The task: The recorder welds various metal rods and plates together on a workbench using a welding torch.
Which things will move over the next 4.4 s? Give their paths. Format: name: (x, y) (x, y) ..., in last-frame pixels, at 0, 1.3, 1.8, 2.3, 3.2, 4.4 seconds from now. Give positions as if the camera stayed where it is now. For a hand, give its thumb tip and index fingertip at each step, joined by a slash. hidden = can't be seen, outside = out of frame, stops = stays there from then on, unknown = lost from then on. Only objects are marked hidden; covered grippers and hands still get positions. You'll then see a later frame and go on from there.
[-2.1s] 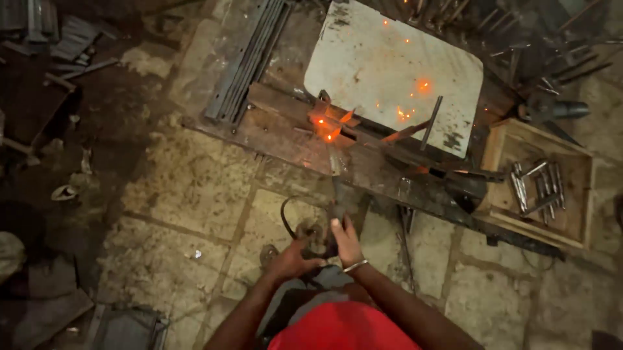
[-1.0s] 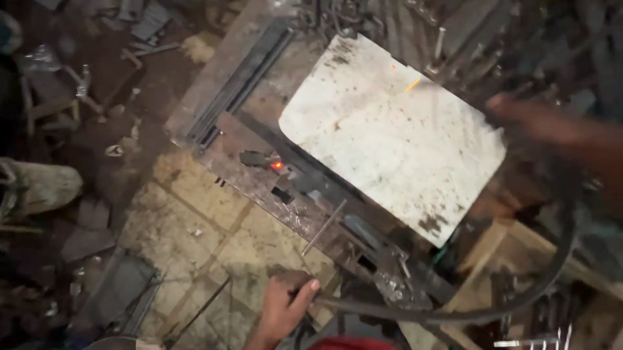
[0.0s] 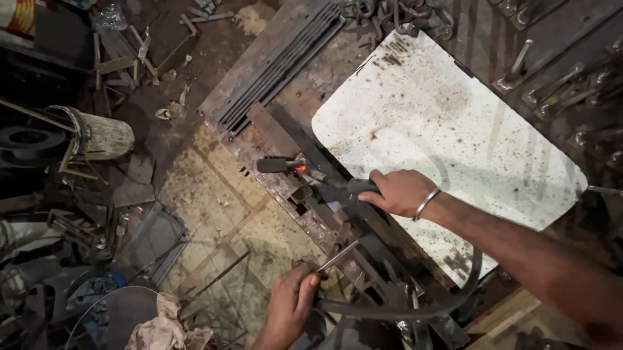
screw clamp with T-handle: (339, 257) (335, 249) (335, 248) (335, 245) (340, 212) (340, 212)
left hand: (315, 274)/(317, 274) (314, 272)/(319, 276) (314, 271)/(318, 276) (314, 269)/(316, 274) (302, 290)/(303, 279) (223, 168)/(227, 162)

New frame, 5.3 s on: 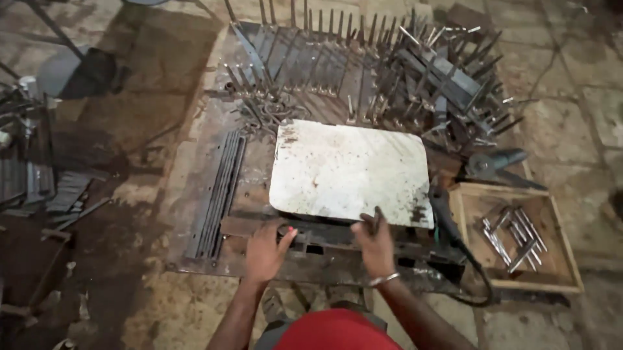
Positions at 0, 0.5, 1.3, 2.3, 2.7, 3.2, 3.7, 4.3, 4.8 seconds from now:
flat steel bar with two welded pins: (326, 236) (326, 236) (326, 236) (326, 236) (326, 236) (326, 236) (326, 236) (326, 236) (352, 234)
screw clamp with T-handle: (376, 224) (369, 238) stops
short dark metal sleeve: (282, 231) (279, 232) (283, 229) (275, 233) (276, 229) (264, 258) (256, 280) (228, 258) hidden
short dark metal sleeve: (446, 259) (446, 259) (446, 259) (446, 259) (442, 253) (560, 257) (415, 284) (454, 297) hidden
left hand: (293, 232)/(281, 222) (289, 237)/(279, 225) (296, 231)/(283, 222) (287, 232)/(269, 219) (286, 232)/(264, 225) (209, 269)/(209, 267) (246, 260)/(251, 265) (228, 247)/(229, 246) (324, 240)/(323, 241)
right hand: (362, 223)/(380, 203) (371, 257)/(362, 246) (357, 270)/(371, 250) (434, 294)/(440, 285) (446, 260)/(459, 244) (588, 252)/(582, 244) (431, 274)/(424, 274) (457, 281)/(459, 277) (373, 249)/(365, 233)

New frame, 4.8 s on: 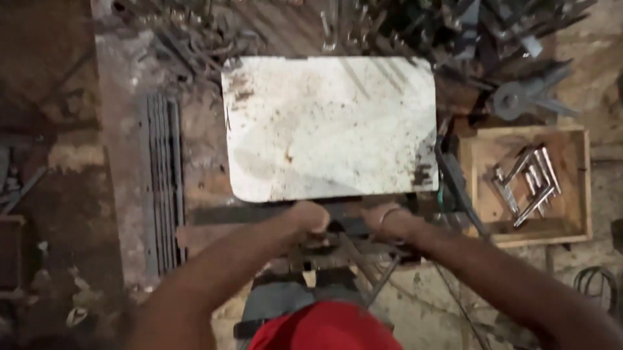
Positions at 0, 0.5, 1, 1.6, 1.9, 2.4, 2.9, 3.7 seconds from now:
flat steel bar with two welded pins: (346, 219) (347, 107) (325, 92) (327, 92) (325, 91) (332, 77) (330, 82) (349, 154)
left hand: (314, 228)/(312, 228) (330, 108)/(330, 112) (291, 116)/(278, 111) (263, 160)/(251, 163) (261, 161)/(251, 162) (253, 133)/(250, 137) (258, 146)/(253, 151) (262, 161)/(248, 170)
right hand: (372, 239)/(361, 214) (374, 104)/(372, 103) (410, 159)/(418, 142) (396, 160)/(410, 139) (396, 159)/(409, 140) (398, 143)/(409, 138) (407, 142)/(412, 139) (445, 145)/(444, 143)

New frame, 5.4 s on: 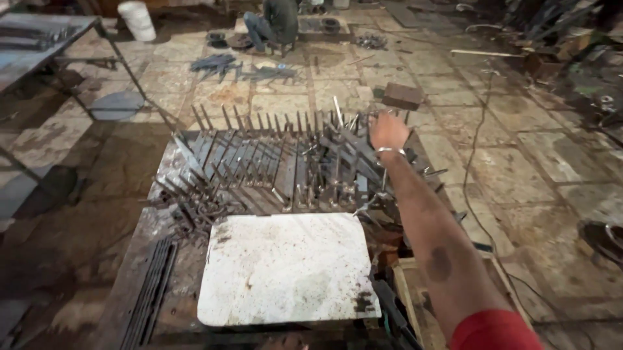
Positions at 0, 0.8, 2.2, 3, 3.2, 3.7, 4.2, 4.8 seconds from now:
flat steel bar with holes: hidden hidden hidden hidden (140, 304) (137, 295) (120, 292) (180, 279)
left hand: (301, 345)/(296, 341) (312, 349)/(306, 329) outside (121, 342)/(124, 340) outside outside (113, 349)/(104, 345) (111, 337)/(110, 344)
right hand: (373, 116)/(382, 117) (349, 287)/(353, 290) (276, 272)/(283, 271) (282, 349)/outside (274, 349)/(280, 346) (291, 343)/(297, 333) (275, 340)/(287, 338) (283, 341)/(293, 340)

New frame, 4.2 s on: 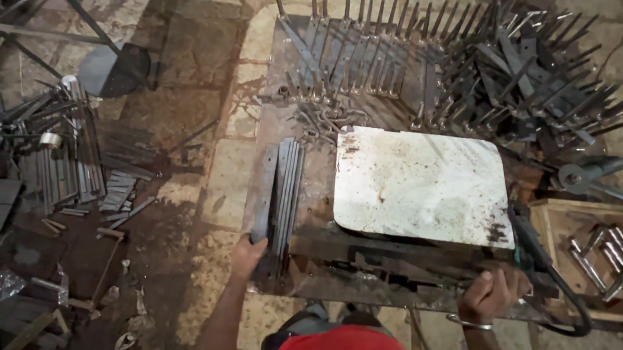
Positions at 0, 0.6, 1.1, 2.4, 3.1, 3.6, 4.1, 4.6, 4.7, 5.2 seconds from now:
flat steel bar with holes: (264, 192) (354, 195) (462, 265) (457, 251) (421, 251) (421, 251) (425, 254) (426, 257) (422, 257) (438, 263)
left hand: (266, 241)/(252, 235) (299, 237)/(291, 241) (389, 263)/(369, 259) (366, 243)/(357, 245) (352, 239)/(343, 240) (360, 246)/(350, 240) (362, 251)/(357, 242) (358, 247)/(348, 246) (359, 240)/(354, 245) (399, 254)/(390, 249)
right hand: (485, 273)/(483, 270) (484, 274)/(488, 273) (575, 266)/(576, 249) (560, 255)/(553, 250) (489, 264)/(487, 259) (494, 265)/(495, 262) (496, 266)/(494, 261) (498, 269)/(500, 267) (498, 268)/(500, 266) (556, 301)/(559, 300)

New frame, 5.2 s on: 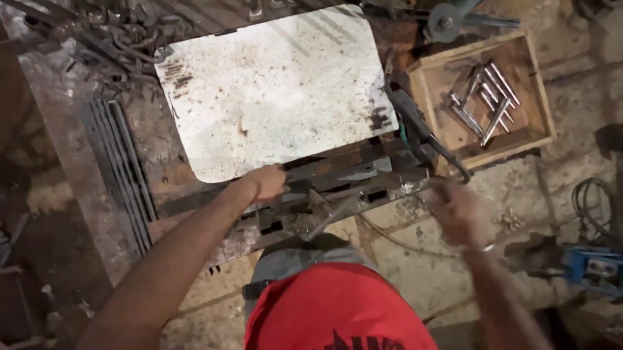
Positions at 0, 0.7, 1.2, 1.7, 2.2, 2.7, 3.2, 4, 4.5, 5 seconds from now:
flat steel bar with holes: (326, 182) (328, 179) (319, 184) (314, 182) (313, 183) (318, 179) (319, 184) (318, 181) (318, 183) (322, 178)
screw clamp with T-handle: (328, 214) (328, 214) (337, 207) (326, 209) (328, 210) (244, 252) (258, 265) (266, 277) (287, 265) (323, 272)
left hand: (285, 188)/(276, 185) (297, 188)/(303, 177) (298, 185)/(303, 178) (297, 187)/(300, 184) (294, 188)/(298, 185) (295, 184)/(298, 181) (296, 185)/(301, 181) (297, 188)/(297, 185) (298, 190)/(296, 185) (303, 183)/(308, 174)
right hand: (425, 192)/(430, 186) (337, 234)/(350, 218) (313, 214)/(338, 201) (297, 202)/(322, 185) (305, 208)/(331, 192) (317, 237)/(351, 193) (333, 245)/(334, 207) (358, 228)/(327, 196) (319, 229)/(340, 211) (329, 216)/(361, 197)

